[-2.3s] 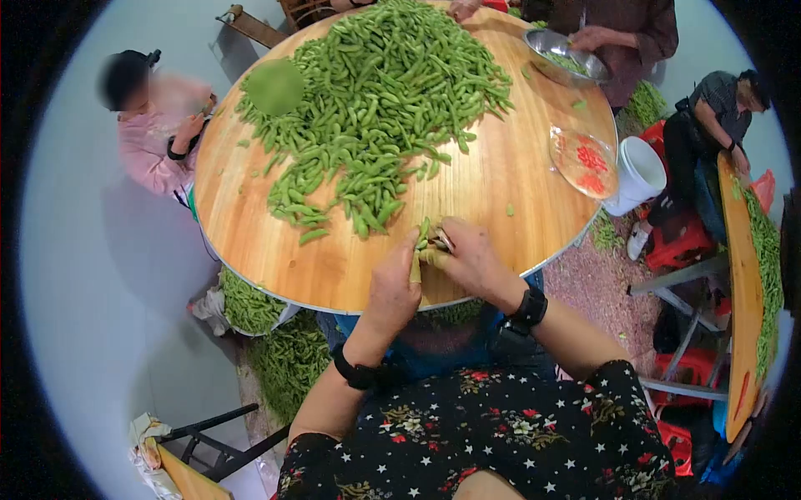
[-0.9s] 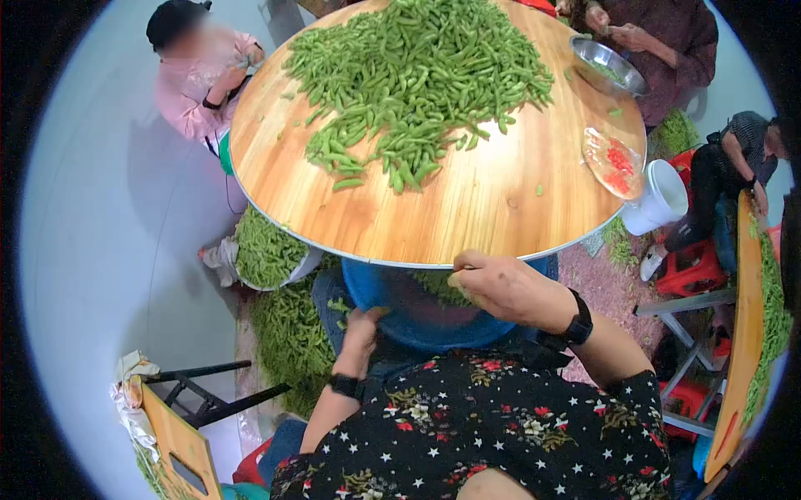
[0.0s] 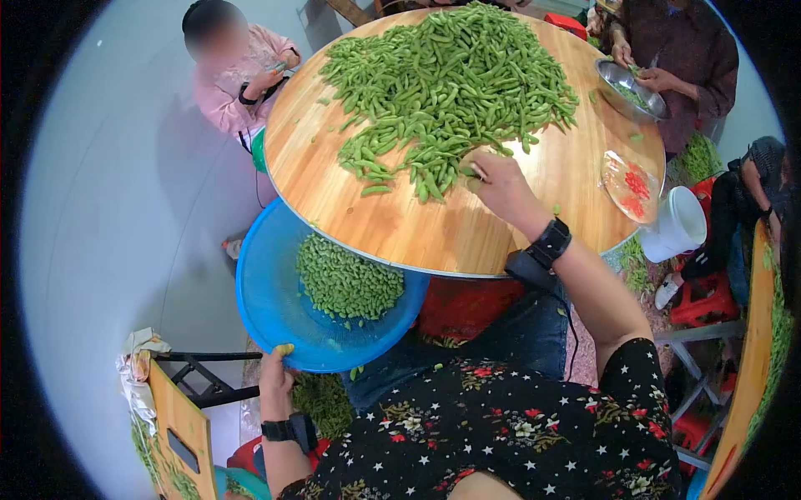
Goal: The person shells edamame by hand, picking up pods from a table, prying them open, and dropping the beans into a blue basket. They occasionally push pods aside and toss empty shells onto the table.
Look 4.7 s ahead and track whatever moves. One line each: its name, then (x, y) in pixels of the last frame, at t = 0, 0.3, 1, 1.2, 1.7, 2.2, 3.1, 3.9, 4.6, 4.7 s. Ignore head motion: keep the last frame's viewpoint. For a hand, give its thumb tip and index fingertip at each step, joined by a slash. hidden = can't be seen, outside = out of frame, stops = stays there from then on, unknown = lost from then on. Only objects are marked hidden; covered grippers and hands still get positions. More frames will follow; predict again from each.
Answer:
blue plastic basket: (328, 290) (401, 308) (468, 315) stops
small metal shelling blade: hidden (510, 187) (518, 219) (505, 208) (487, 212) (498, 214) (496, 233) (502, 214) (527, 227) (530, 228)
green edamame pod: (468, 172) (484, 206) (481, 240) (472, 223) (469, 203) (479, 207) (483, 227) (483, 220) (396, 251) hidden
left hand: (287, 348)/(284, 336) (344, 333)/(345, 325) (413, 264)/(410, 254) (460, 240)/(465, 225) (456, 220)/(465, 194) (460, 220)/(472, 202) (474, 229)/(474, 220) (472, 221)/(475, 215) (379, 260)/(387, 244) (343, 284)/(342, 264)
right hand: (472, 179)/(473, 171) (494, 196)/(516, 204) (494, 228)/(499, 231) (479, 220)/(477, 215) (482, 214)/(474, 215) (492, 217)/(487, 214) (500, 246)/(493, 228) (483, 221)/(479, 222) (520, 237)/(517, 222) (528, 242)/(524, 232)

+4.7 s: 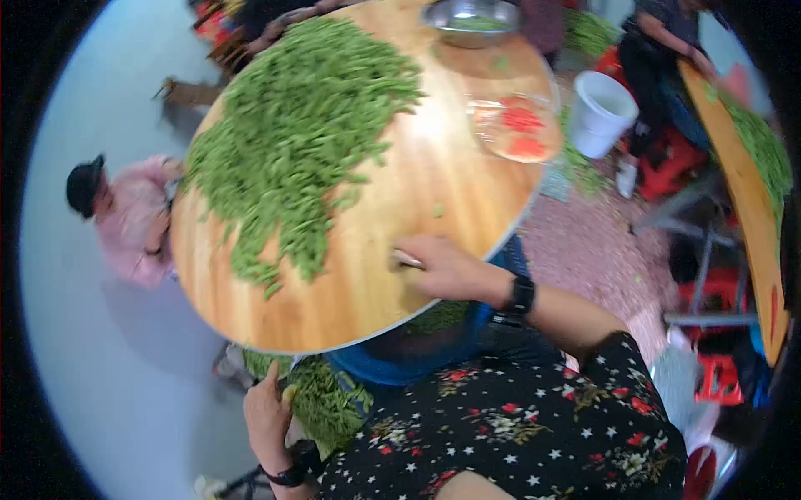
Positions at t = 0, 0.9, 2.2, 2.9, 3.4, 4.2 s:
small metal shelling blade: (407, 260) (360, 267) (361, 255) (360, 255) (367, 251) (380, 241)
green edamame pod: hidden (336, 256) (347, 248) (349, 247) (352, 248) (363, 245)
left hand: (289, 388)/(279, 372) (326, 276)/(325, 262) (333, 261)/(348, 235) (333, 272)/(339, 239) (350, 270)/(341, 252) (349, 270)/(356, 257)
right hand: (410, 276)/(403, 266) (355, 273)/(352, 272) (358, 252)/(344, 249) (354, 258)/(343, 252) (360, 256)/(355, 262) (362, 252)/(366, 255)

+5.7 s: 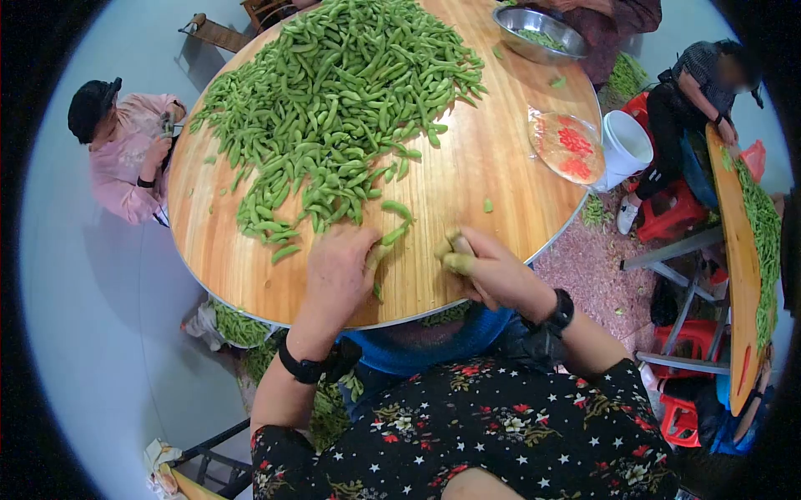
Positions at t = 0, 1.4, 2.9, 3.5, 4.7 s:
small metal shelling blade: (461, 246) hidden hidden (435, 243) (423, 264)
green edamame pod: (394, 234) (423, 247) hidden hidden hidden
green edamame pod: hidden hidden (395, 237) (398, 235) (411, 258)
left hand: (379, 254)/(372, 239) (410, 262)/(416, 246) (372, 268)/(385, 239) (383, 256)/(389, 231) (407, 284)/(406, 263)
right hand: (448, 263)/(445, 260) (428, 257)/(431, 244) (437, 300)/(430, 294) (428, 249)/(421, 225) (419, 270)/(413, 276)

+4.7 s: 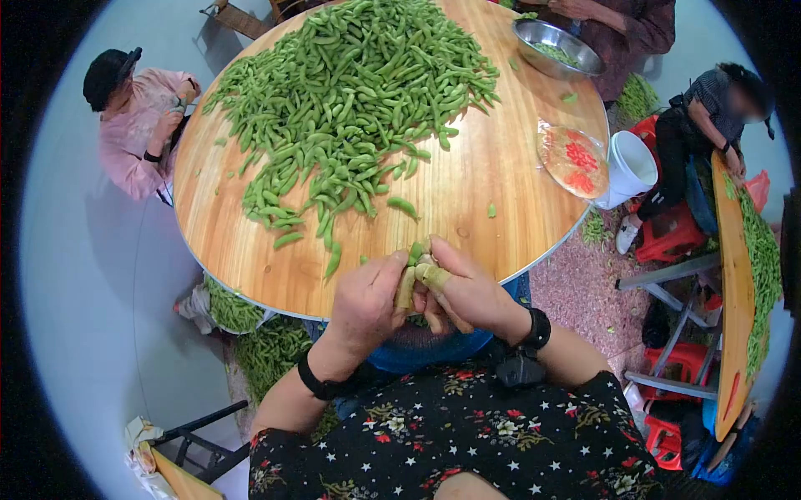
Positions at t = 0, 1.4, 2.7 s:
small metal shelling blade: (425, 260) (446, 232) hidden
left hand: (408, 279)/(409, 258) (402, 276)/(410, 264) (304, 309)/(299, 293)
right hand: (420, 266)/(414, 271) (422, 250)/(420, 251) (420, 339)/(414, 327)

